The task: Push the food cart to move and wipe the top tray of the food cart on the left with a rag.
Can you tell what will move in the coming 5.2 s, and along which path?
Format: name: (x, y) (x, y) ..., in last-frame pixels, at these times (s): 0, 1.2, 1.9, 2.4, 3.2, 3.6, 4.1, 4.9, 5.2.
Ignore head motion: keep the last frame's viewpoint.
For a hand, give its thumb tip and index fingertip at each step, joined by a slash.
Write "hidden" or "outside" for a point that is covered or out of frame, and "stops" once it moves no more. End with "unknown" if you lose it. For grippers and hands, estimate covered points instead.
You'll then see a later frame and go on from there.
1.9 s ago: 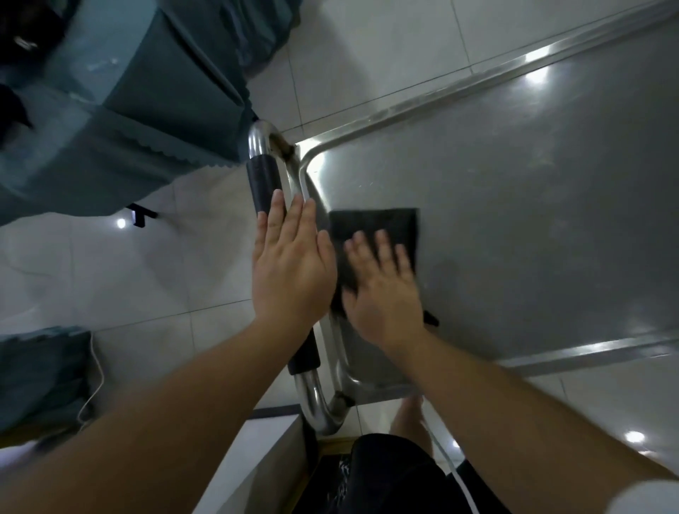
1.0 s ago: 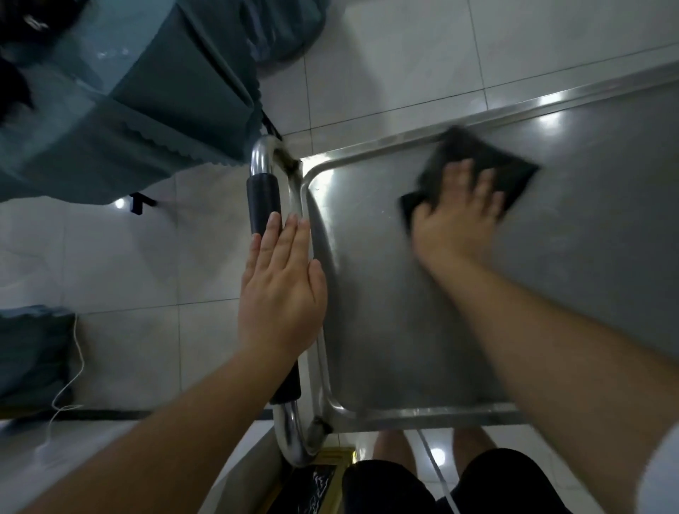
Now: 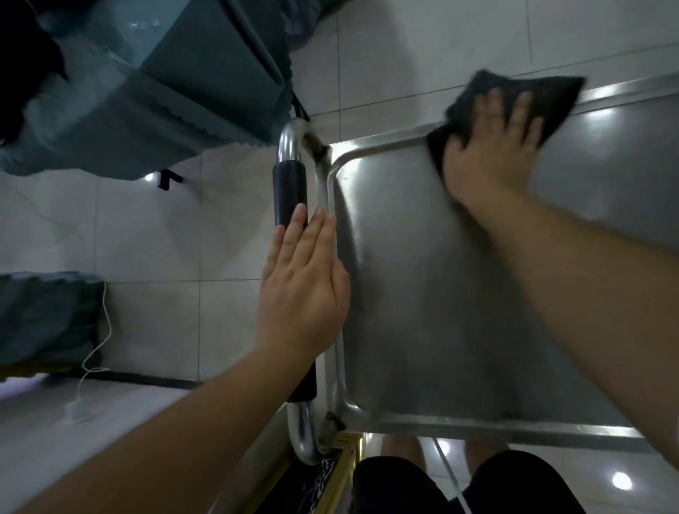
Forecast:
dark gray rag: (501, 119) (586, 333) (651, 350) outside outside outside outside outside (600, 120)
left hand: (332, 256)/(323, 213) (343, 261)/(344, 219) (538, 316)/(533, 267) (665, 308)/(635, 256) (601, 279)/(560, 240) (602, 280)/(561, 241) (599, 281)/(560, 241) (598, 282)/(559, 243) (604, 283)/(563, 243)
right hand: (455, 137)/(486, 100) (561, 375)/(560, 318) (622, 391)/(621, 333) outside outside outside (671, 208)/outside outside (598, 168)/(571, 122)

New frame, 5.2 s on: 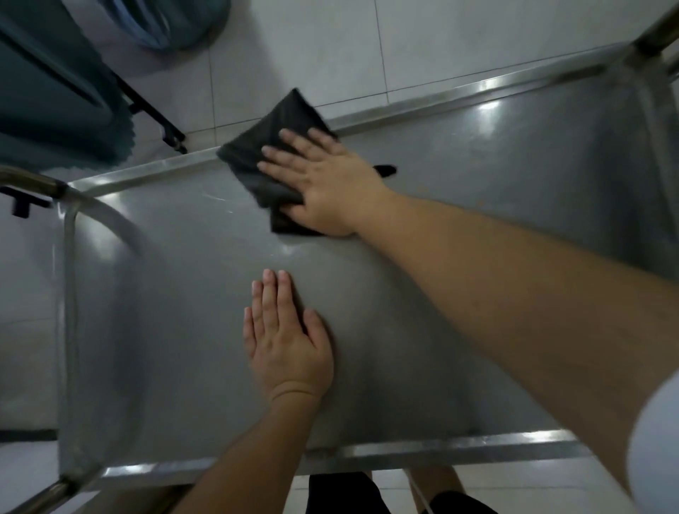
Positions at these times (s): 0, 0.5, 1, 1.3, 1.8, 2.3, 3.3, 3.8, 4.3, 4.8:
dark gray rag: (281, 159) (584, 87) (663, 404) (576, 277) (506, 124) (482, 319) (425, 391) (344, 200) (321, 273) (321, 420)
left hand: (303, 311)/(275, 274) (305, 309)/(275, 272) (306, 310)/(275, 271) (306, 312)/(274, 275) (305, 311)/(273, 272) (305, 312)/(273, 274) (305, 310)/(274, 270) (246, 332)/(226, 286) (248, 334)/(229, 288) (243, 332)/(224, 287)
right hand: (283, 204)/(266, 160) (564, 111)/(586, 50) (643, 455)/(655, 389) (546, 322)/(563, 261) (478, 167)/(491, 114) (463, 370)/(467, 309) (412, 452)/(418, 389) (317, 238)/(338, 188) (300, 317)/(316, 263) (311, 479)/(312, 427)

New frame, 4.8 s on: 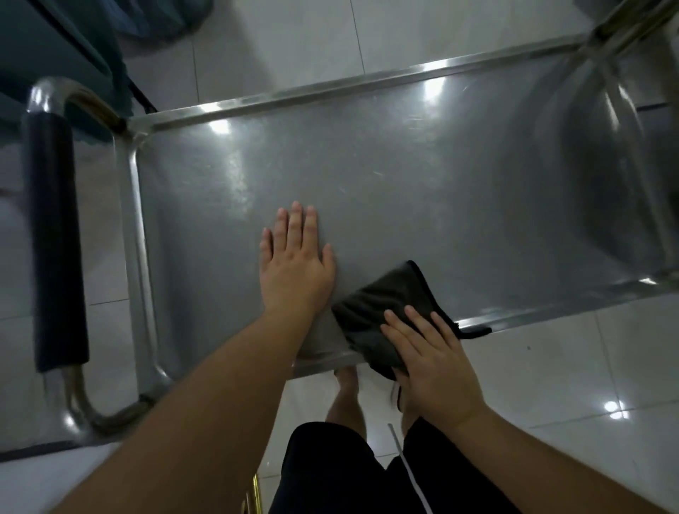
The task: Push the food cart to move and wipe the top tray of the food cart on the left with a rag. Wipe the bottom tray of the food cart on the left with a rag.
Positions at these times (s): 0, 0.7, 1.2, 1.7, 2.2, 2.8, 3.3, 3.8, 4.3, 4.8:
dark gray rag: (395, 316) (428, 396) (393, 455) (304, 411) (276, 359) (240, 355) (260, 329) (338, 293) (252, 314) (334, 269)
left hand: (325, 243)/(303, 206) (366, 428)/(342, 390) (324, 502)/(302, 460) (235, 462)/(222, 438) (224, 386)/(196, 377) (205, 358)/(211, 365) (203, 359)/(205, 362) (201, 361)/(202, 364) (202, 363)/(202, 367) (205, 368)/(205, 372)
right hand: (394, 363)/(386, 324) (425, 420)/(423, 404) (394, 460)/(407, 456) (304, 410)/(317, 411) (270, 350)/(282, 350) (224, 357)/(223, 364) (255, 342)/(250, 318) (323, 299)/(330, 275) (243, 326)/(238, 300) (309, 271)/(329, 251)

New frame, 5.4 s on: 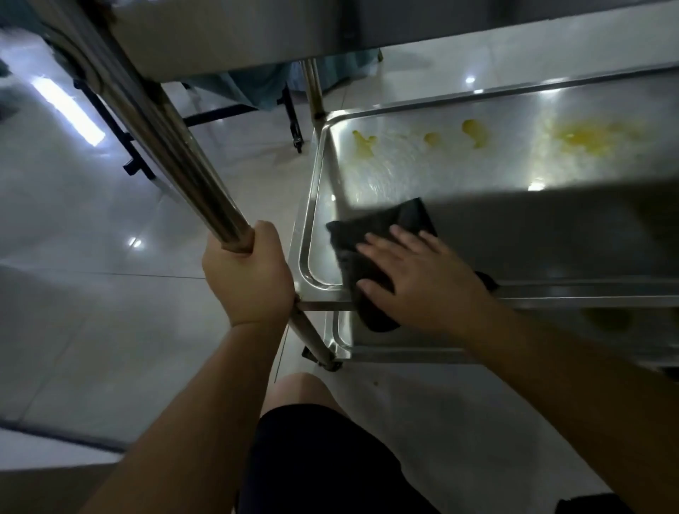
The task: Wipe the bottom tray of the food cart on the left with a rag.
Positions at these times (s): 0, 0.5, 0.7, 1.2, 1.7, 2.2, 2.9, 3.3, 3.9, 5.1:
dark gray rag: (382, 254) (349, 221) (334, 247) (515, 240) (575, 236) outside outside outside outside (581, 199)
left hand: (260, 230)/(255, 251) (261, 228)/(256, 244) (260, 229)/(256, 241) (267, 240)/(258, 247) (487, 281)/(482, 260) (572, 233)/(547, 228) (582, 241)/(544, 211) (582, 244)/(545, 212) (588, 245)/(547, 214) (596, 227)/(542, 187)
right hand: (362, 278)/(361, 242) (310, 225)/(325, 196) (305, 260)/(307, 223) (489, 252)/(477, 212) (550, 242)/(534, 201) outside/(672, 188) outside (650, 207)/(655, 178) outside (565, 206)/(548, 176)

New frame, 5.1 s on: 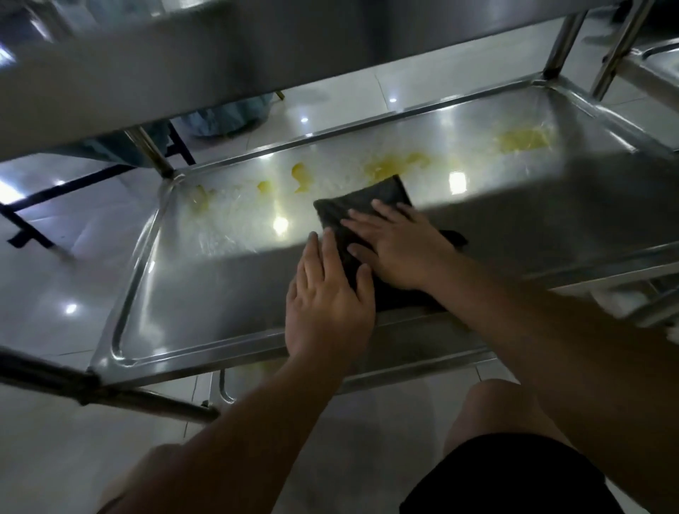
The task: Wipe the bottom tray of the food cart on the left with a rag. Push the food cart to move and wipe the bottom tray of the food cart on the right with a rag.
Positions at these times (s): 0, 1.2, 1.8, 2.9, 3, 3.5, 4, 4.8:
dark gray rag: (369, 233) (417, 281) (250, 316) hidden hidden hidden outside outside
left hand: (363, 264)/(325, 231) (326, 270)/(322, 249) (187, 325)/(174, 297) unknown
right hand: (349, 244)/(345, 215) (374, 302)/(398, 257) (257, 364)/(237, 317) unknown

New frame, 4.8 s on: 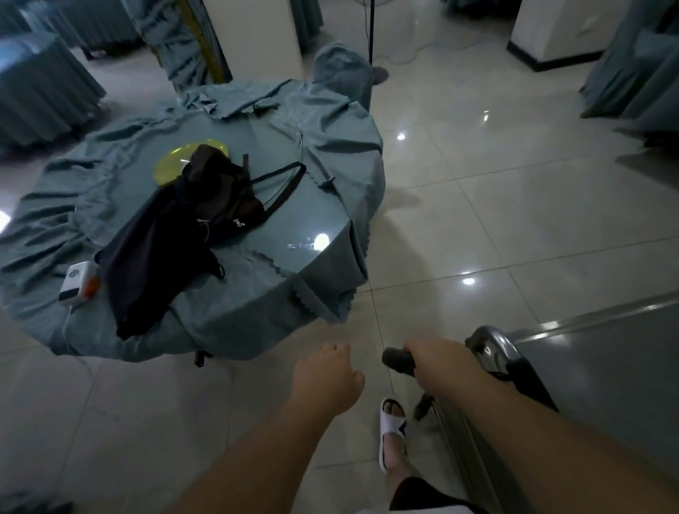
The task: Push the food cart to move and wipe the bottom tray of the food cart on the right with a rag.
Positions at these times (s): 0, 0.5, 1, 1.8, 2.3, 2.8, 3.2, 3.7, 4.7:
dark gray rag: (403, 361) (426, 236) (506, 193) (668, 185) outside outside outside outside (636, 356)
left hand: (359, 367)/(348, 349) (384, 227)/(374, 225) (465, 171)/(463, 168) (644, 163)/(646, 164) outside outside outside outside outside
right hand: (423, 371)/(413, 360) (444, 241)/(435, 239) (516, 200)/(512, 200) (668, 194)/(666, 192) outside (673, 226)/(678, 226) (670, 244)/(673, 244) outside (645, 345)/(652, 372)

